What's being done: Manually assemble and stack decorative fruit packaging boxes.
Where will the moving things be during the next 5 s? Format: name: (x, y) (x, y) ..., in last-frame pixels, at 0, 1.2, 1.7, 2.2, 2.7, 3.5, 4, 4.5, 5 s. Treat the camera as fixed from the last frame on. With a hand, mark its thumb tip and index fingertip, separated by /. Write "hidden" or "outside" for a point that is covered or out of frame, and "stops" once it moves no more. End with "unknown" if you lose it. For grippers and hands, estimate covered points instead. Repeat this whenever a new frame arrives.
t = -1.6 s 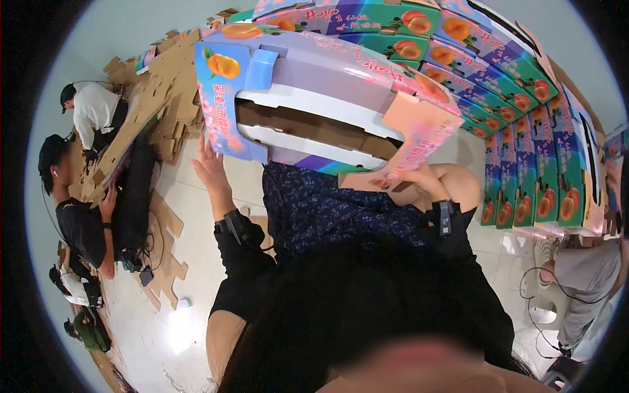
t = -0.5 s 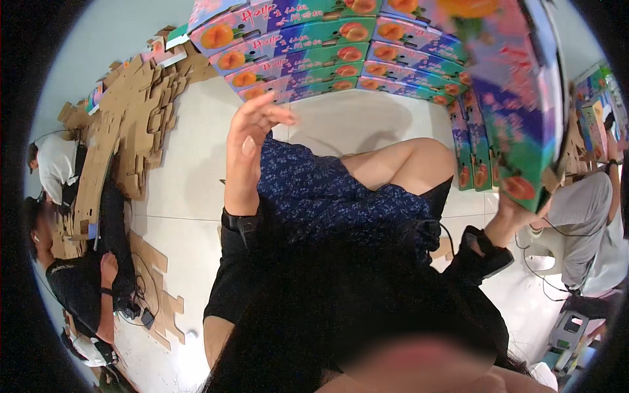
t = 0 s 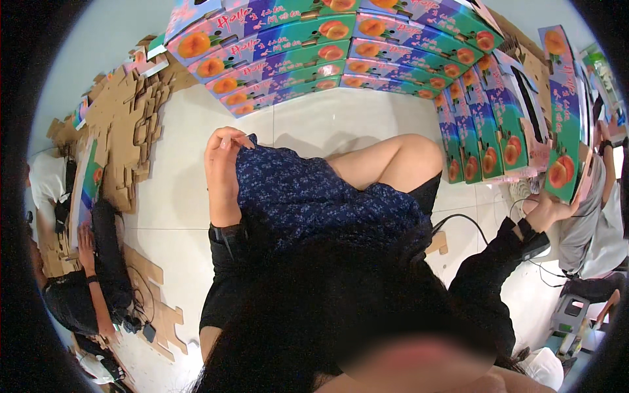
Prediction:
peach-print cardboard fruit box: (568, 113) (532, 109) (571, 104) outside outside outside stops
peach-print cardboard fruit box: (442, 15) (442, 15) (442, 15) (442, 15) (442, 15) (442, 15) outside (447, 3) (553, 66)
left hand: (231, 137)/(240, 135) (227, 139)/(234, 143) (232, 139)/(239, 142) (280, 150)/(279, 148) (275, 140)/(278, 140) (277, 140)/(279, 140) (276, 140)/(277, 141) (271, 138)/(274, 139) (283, 151)/(283, 151)
right hand: (578, 191)/(576, 167) (565, 158)/(557, 142) (581, 172)/(584, 151) (531, 19)/outside outside (466, 19)/(480, 15) (465, 36)/(474, 10) (504, 49)/(512, 17) (561, 123)/(584, 109)

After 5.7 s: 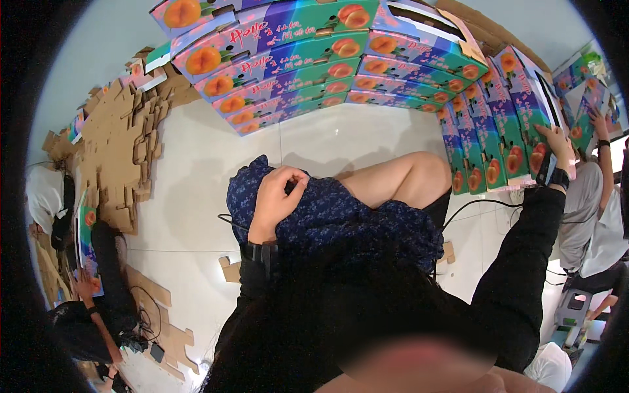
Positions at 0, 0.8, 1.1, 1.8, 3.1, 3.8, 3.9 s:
peach-print cardboard fruit box: (236, 8) (236, 8) (236, 8) outside outside (446, 2) (451, 2)
peach-print cardboard fruit box: (533, 108) (549, 109) stops
left hand: (305, 180)/(302, 178) (306, 183)/(303, 180) (304, 174)/(302, 172) stops
right hand: (537, 128)/(547, 130) (527, 118)/(548, 115) (452, 45)/(454, 18) outside outside (483, 55)/(498, 8) (488, 59)/(503, 14)

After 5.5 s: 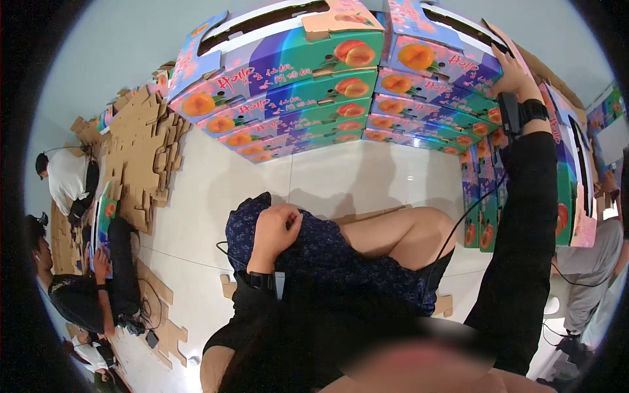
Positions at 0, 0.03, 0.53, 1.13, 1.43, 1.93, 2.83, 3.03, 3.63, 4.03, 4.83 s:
peach-print cardboard fruit box: (452, 49) (452, 49) (454, 53) (457, 42) (467, 70) stops
right hand: (494, 92)/(491, 42) (494, 92)/(491, 42) (495, 93)/(494, 44) (484, 85)/(494, 52) (392, 141)/(386, 111) (344, 216)/(344, 205) (329, 229)/(333, 220) (330, 231)/(333, 222) (333, 228)/(334, 224) (331, 231)/(333, 221) (332, 228)/(333, 217)

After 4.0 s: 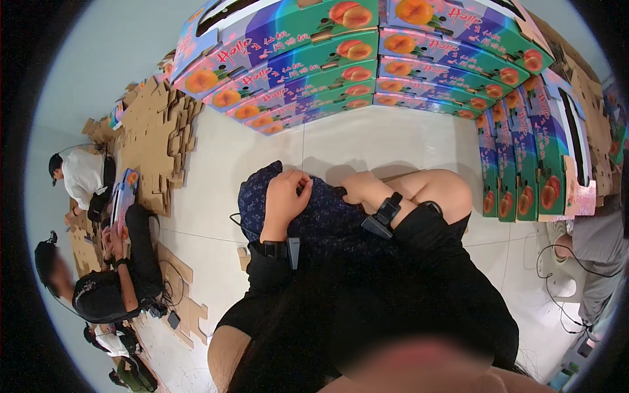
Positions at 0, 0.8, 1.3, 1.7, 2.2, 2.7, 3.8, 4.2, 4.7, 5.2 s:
peach-print cardboard fruit box: (470, 25) (470, 25) (470, 25) (459, 4) (458, 8) (543, 33) (580, 128) (594, 153) stops
peach-print cardboard fruit box: (273, 37) (273, 37) (273, 37) (273, 37) (273, 37) (273, 37) (273, 37) (273, 37) (257, 24) (254, 18)
right hand: (345, 199)/(348, 188) (347, 195)/(348, 184) (463, 54)/(475, 45) (504, 16)/(515, 11) (500, 53)/(506, 13) (562, 91)/(586, 58) (574, 150)/(599, 130) unknown

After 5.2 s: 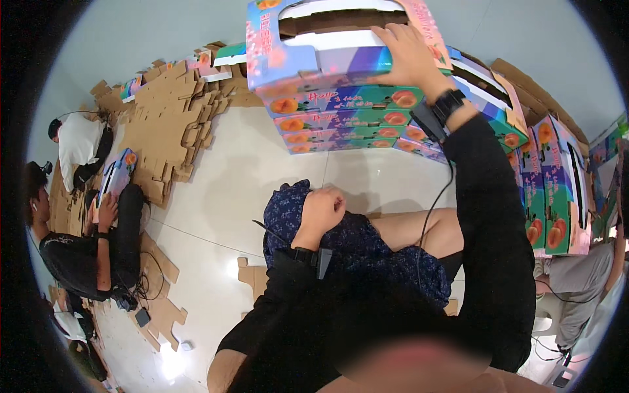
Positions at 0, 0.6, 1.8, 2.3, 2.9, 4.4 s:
peach-print cardboard fruit box: (344, 44) (494, 76) (488, 86) (486, 84) (483, 82) (485, 91)
peach-print fruit box, yellow flap: (115, 183) (115, 183) (115, 183) (115, 183) (209, 203) (162, 74)
left hand: (343, 202)/(340, 201) (341, 200)/(336, 200) (341, 202)/(336, 203) (342, 202)/(338, 200) (226, 218)/(199, 207) (209, 108)/(185, 66)
right hand: (372, 74)/(375, 28) (519, 119)/(533, 78) (496, 109)/(516, 90) unknown

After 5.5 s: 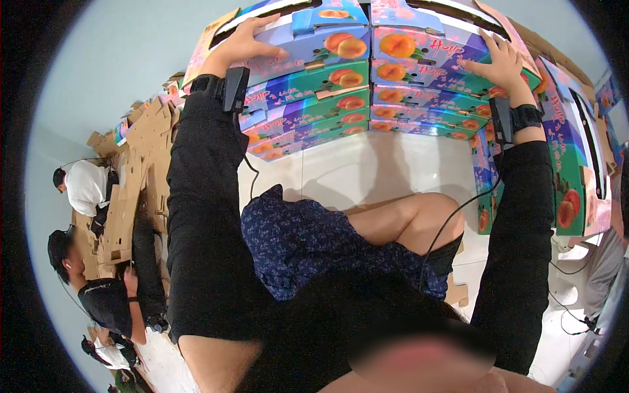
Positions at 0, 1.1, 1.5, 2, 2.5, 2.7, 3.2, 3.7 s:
peach-print fruit box, yellow flap: (280, 41) (266, 52) (203, 111) (151, 236) (144, 303) (126, 304) (129, 108) (232, 46)
left hand: (280, 54)/(278, 16) (294, 59)/(270, 18) (257, 131)/(230, 92) (214, 183)/(233, 173) (258, 229)/(195, 195) (296, 220)/(216, 168) (202, 132)/(121, 128) (224, 71)/(211, 19)
right hand: (464, 65)/(481, 31) (444, 98)/(480, 62) (414, 167)/(429, 144) (314, 194)/(302, 98) (302, 202)/(341, 120) (280, 211)/(335, 157) (321, 232)/(312, 187) (327, 219)/(323, 197)

